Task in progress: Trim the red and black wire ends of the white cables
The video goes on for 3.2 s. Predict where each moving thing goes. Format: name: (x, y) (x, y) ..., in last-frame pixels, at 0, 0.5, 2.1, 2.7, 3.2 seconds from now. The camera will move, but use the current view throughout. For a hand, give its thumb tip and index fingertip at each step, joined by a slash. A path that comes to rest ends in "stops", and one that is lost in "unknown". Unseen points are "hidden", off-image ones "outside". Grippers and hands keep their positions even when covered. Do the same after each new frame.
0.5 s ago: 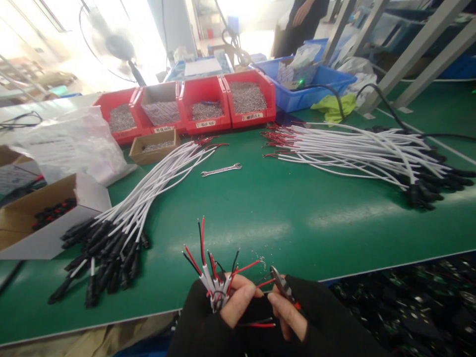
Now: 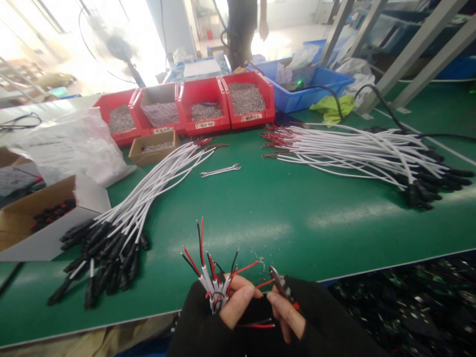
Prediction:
orange-handled wire cutters: hidden (283, 287) (295, 279) (274, 265) (279, 268)

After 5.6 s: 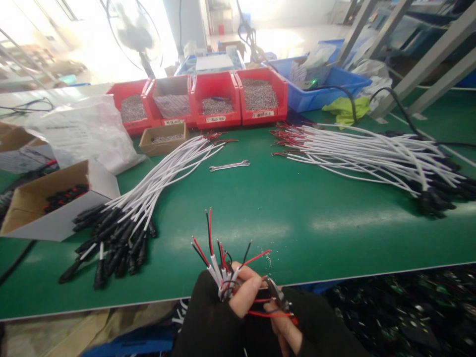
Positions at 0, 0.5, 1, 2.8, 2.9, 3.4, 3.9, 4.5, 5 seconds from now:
bunch of white cables with red and black wire ends: (224, 281) (224, 282) (225, 281) (225, 280) (225, 280) (227, 281) (218, 271) (247, 291) (234, 283)
orange-handled wire cutters: (280, 297) (282, 293) (280, 298) (280, 297) (280, 295) (303, 277) (310, 291) (310, 255) (308, 257)
left hand: (263, 276)/(262, 287) (261, 274)/(261, 287) (262, 278)/(260, 291) (264, 279)/(263, 292) (263, 279)/(262, 292) (265, 283)/(257, 297) (242, 246)/(249, 287) (284, 290)/(279, 310) (257, 275)/(252, 301)
right hand: (259, 312)/(261, 337) (258, 296)/(260, 342) (259, 297)/(249, 294) (256, 296)/(243, 327) (255, 294)/(244, 327) (262, 283)/(265, 287) (266, 299)/(270, 319) (262, 272)/(265, 276) (270, 275)/(267, 268)

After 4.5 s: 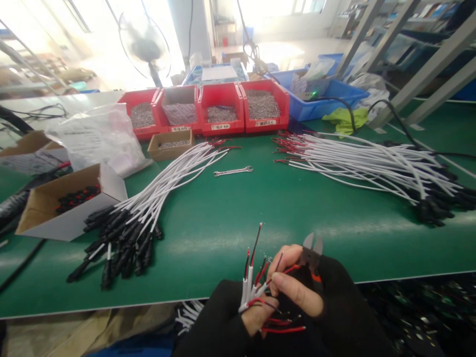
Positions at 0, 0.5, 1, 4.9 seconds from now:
bunch of white cables with red and black wire ends: (251, 293) (238, 284) (233, 285) hidden
orange-handled wire cutters: (312, 258) (310, 260) (292, 280) hidden
left hand: (287, 291)/(282, 312) (261, 277)/(255, 303) (261, 269)/(263, 268) unknown
right hand: (266, 274)/(268, 278) (274, 277)/(271, 270) (248, 301)/(254, 282) (186, 111)/(183, 129)

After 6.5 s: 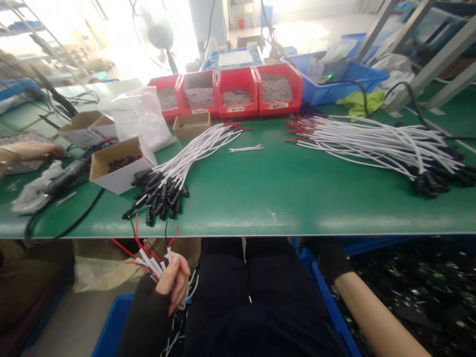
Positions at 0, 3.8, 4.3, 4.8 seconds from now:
bunch of white cables with red and black wire ends: (155, 266) hidden hidden (245, 224)

